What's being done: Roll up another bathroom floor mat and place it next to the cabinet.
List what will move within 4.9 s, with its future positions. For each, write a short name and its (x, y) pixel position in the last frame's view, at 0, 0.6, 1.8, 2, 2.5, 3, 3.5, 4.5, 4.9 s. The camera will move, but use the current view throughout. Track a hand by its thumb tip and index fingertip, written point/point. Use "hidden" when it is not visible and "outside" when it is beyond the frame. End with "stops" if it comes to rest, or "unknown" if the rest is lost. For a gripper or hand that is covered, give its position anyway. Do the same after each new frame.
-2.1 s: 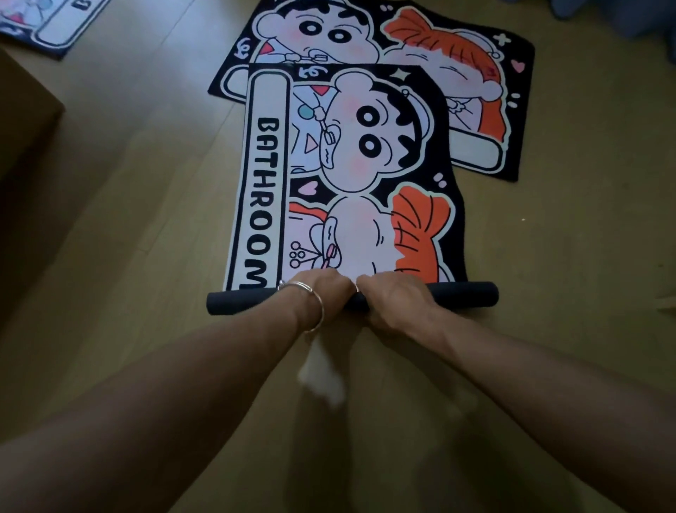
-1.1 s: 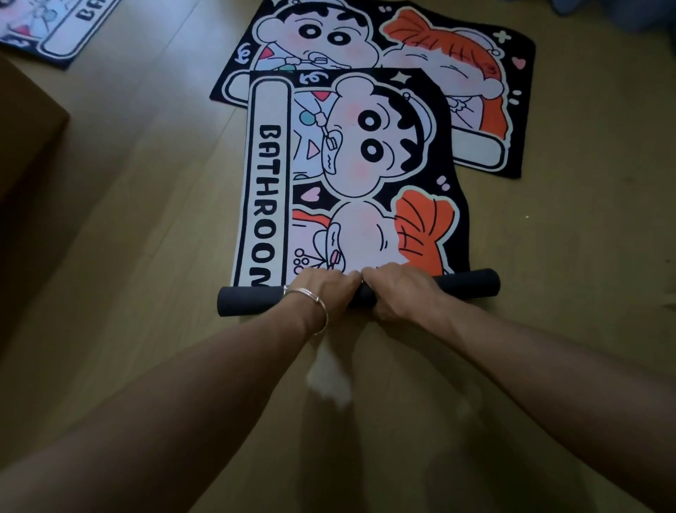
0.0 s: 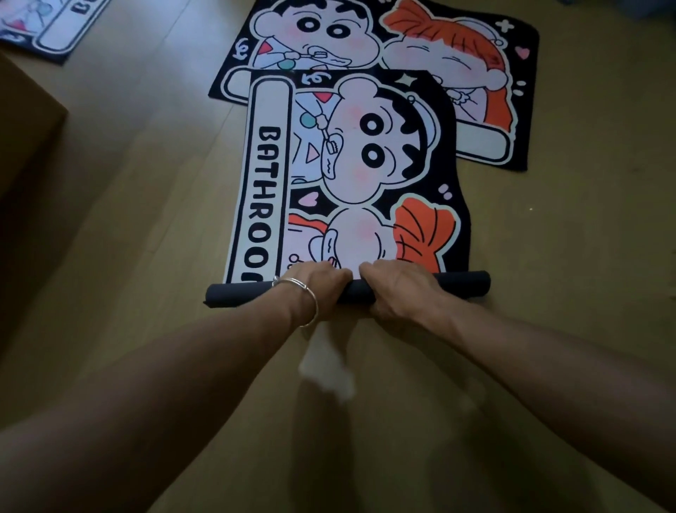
black cartoon bathroom mat: (349, 204) (352, 204) (348, 213) (346, 229) (343, 265) (338, 263) (344, 270) (341, 265) (340, 262)
left hand: (339, 286)/(343, 273) (338, 280)/(347, 261) (328, 308)/(330, 287) (329, 321)/(336, 301) (329, 366)/(339, 351) (333, 358)/(340, 340) (333, 361)/(340, 340) (328, 357)/(342, 326) (332, 346)/(345, 315)
right hand: (372, 297)/(367, 281) (380, 287)/(374, 274) (384, 314)/(374, 300) (390, 318)/(381, 305) (385, 363)/(376, 343) (376, 364)/(367, 346) (369, 370)/(359, 352) (363, 360)/(355, 343) (360, 351)/(354, 332)

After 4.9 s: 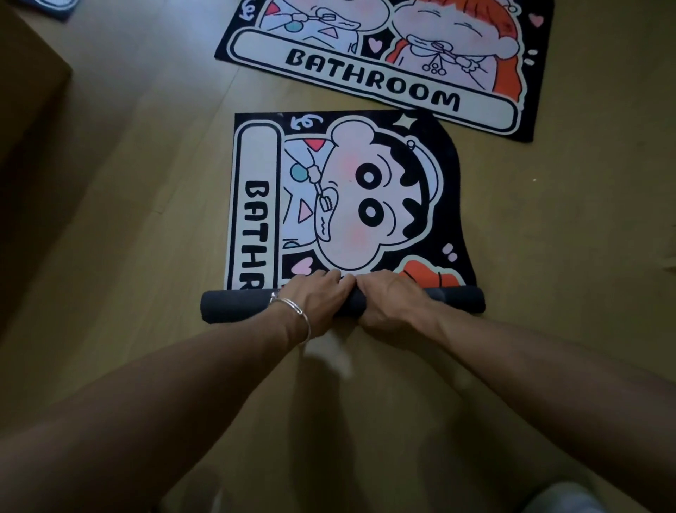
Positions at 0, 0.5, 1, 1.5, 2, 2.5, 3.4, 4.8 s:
black cartoon bathroom mat: (344, 225) (345, 219) (346, 216) (346, 209) (346, 203) (346, 199) (342, 204) (352, 225)
left hand: (334, 306)/(348, 277) (339, 294)/(352, 263) (342, 298)/(350, 271) (338, 282)/(346, 256) (341, 271)/(350, 241) (341, 260)/(348, 229) (348, 264)/(346, 238) (350, 269)/(350, 241)
right hand: (361, 311)/(356, 294) (357, 302)/(355, 279) (361, 294)/(355, 269) (360, 280)/(353, 258) (358, 274)/(355, 254) (358, 267)/(353, 242) (363, 251)/(356, 229) (363, 277)/(357, 243)

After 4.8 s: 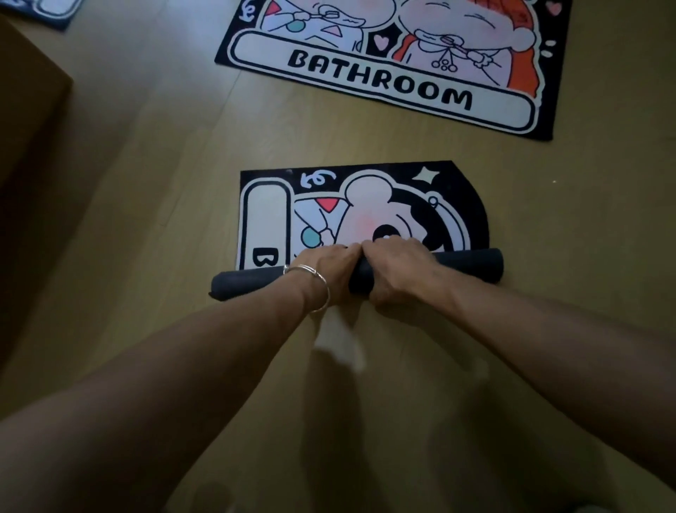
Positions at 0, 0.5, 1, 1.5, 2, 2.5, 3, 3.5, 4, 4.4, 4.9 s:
black cartoon bathroom mat: (359, 235) (360, 246) (363, 252) (364, 260) (365, 262) (366, 267) (365, 275) (365, 276) (362, 281) (369, 279) (354, 278)
left hand: (358, 282)/(357, 251) (363, 293)/(361, 257) (356, 290)/(364, 250) (352, 310)/(364, 262) (352, 291)/(364, 249) (354, 287)/(361, 255) (352, 306)/(361, 261) (352, 294)/(363, 249) (355, 303)/(358, 255) (359, 273)/(375, 240) (342, 298)/(358, 261)
right hand: (372, 290)/(365, 254) (371, 290)/(364, 255) (374, 295)/(367, 261) (374, 296)/(366, 263) (375, 294)/(370, 262) (375, 294)/(370, 260) (374, 298)/(365, 260) (374, 304)/(369, 268) (367, 303)/(362, 261) (375, 307)/(373, 286) (354, 306)/(356, 260)

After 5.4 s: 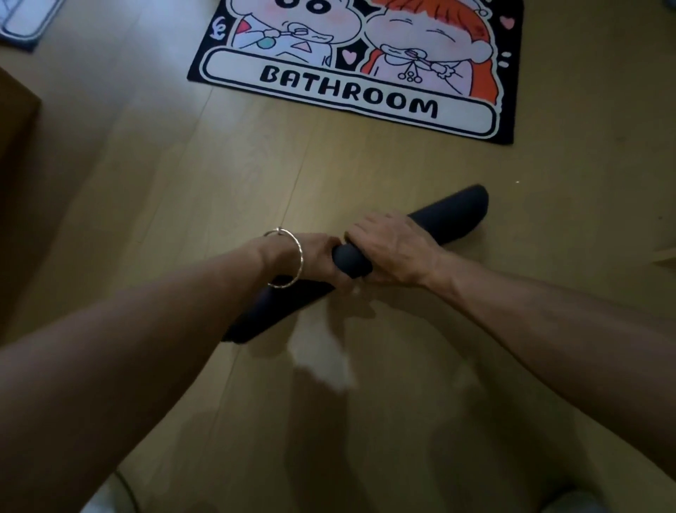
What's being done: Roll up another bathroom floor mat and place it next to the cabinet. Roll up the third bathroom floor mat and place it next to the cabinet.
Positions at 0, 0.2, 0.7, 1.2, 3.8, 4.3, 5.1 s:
black cartoon bathroom mat: (352, 261) (354, 254) (388, 224) (535, 287) outside outside hidden
left hand: (355, 291)/(346, 262) (379, 272)/(360, 261) (391, 225)/(375, 221) (515, 281)/(513, 290) outside (546, 220)/(561, 224) outside
right hand: (353, 265)/(346, 234) (369, 253)/(356, 221) (393, 186)/(402, 175) (520, 262)/(520, 249) outside (580, 200)/(570, 216) outside

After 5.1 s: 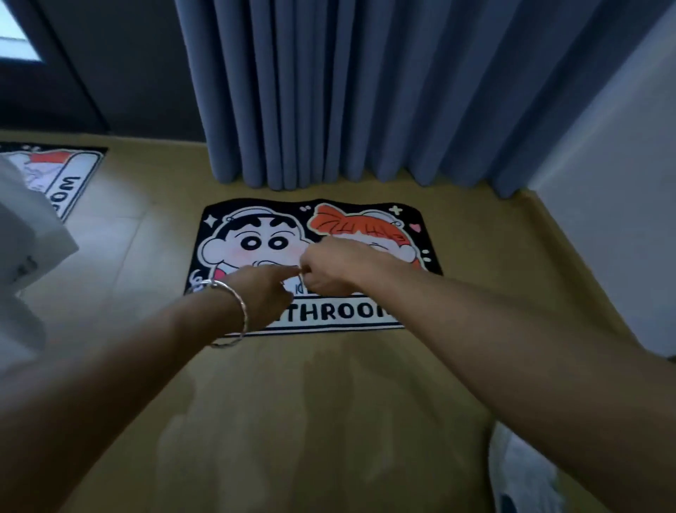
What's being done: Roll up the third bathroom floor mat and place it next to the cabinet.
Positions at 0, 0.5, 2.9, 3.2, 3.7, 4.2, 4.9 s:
black cartoon bathroom mat: (312, 264) (312, 264) (328, 267) (332, 255) (329, 253) (327, 251) (322, 223)
left hand: (293, 285)/(307, 261) (264, 263)/(256, 245) (243, 247)/(248, 253) (260, 206)/(266, 215) (251, 203)/(258, 212) (247, 200)/(256, 210) (285, 264)/(289, 282)
right hand: (307, 269)/(312, 276) (268, 281)/(261, 263) (294, 309)/(302, 320) (302, 319)/(303, 322) (292, 325)/(293, 337) (305, 275)/(312, 286) (331, 202)/(321, 193)

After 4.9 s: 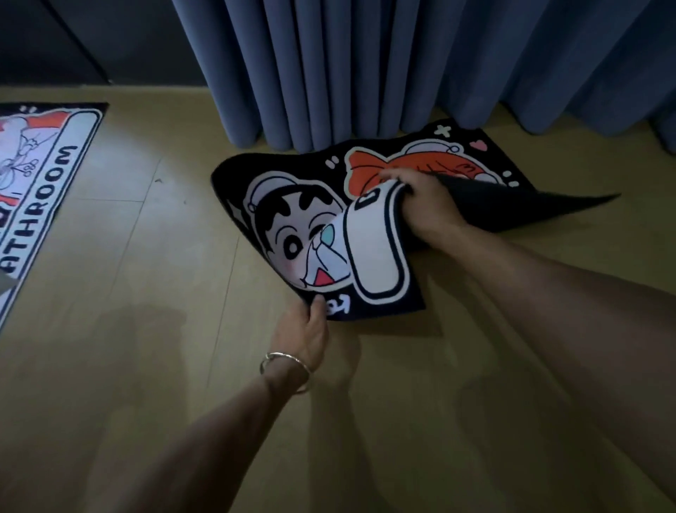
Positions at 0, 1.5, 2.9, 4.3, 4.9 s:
black cartoon bathroom mat: (380, 206) (390, 261) (414, 276) (422, 305) (424, 317)
left hand: (320, 291)/(324, 319) (294, 346)/(311, 384) (328, 365)/(340, 335) (418, 417)/(418, 370) (410, 414)/(415, 398)
right hand: (395, 189)/(378, 173) (356, 368)/(363, 297) (371, 379)/(364, 355) (424, 426)/(428, 403) (430, 455)/(438, 456)

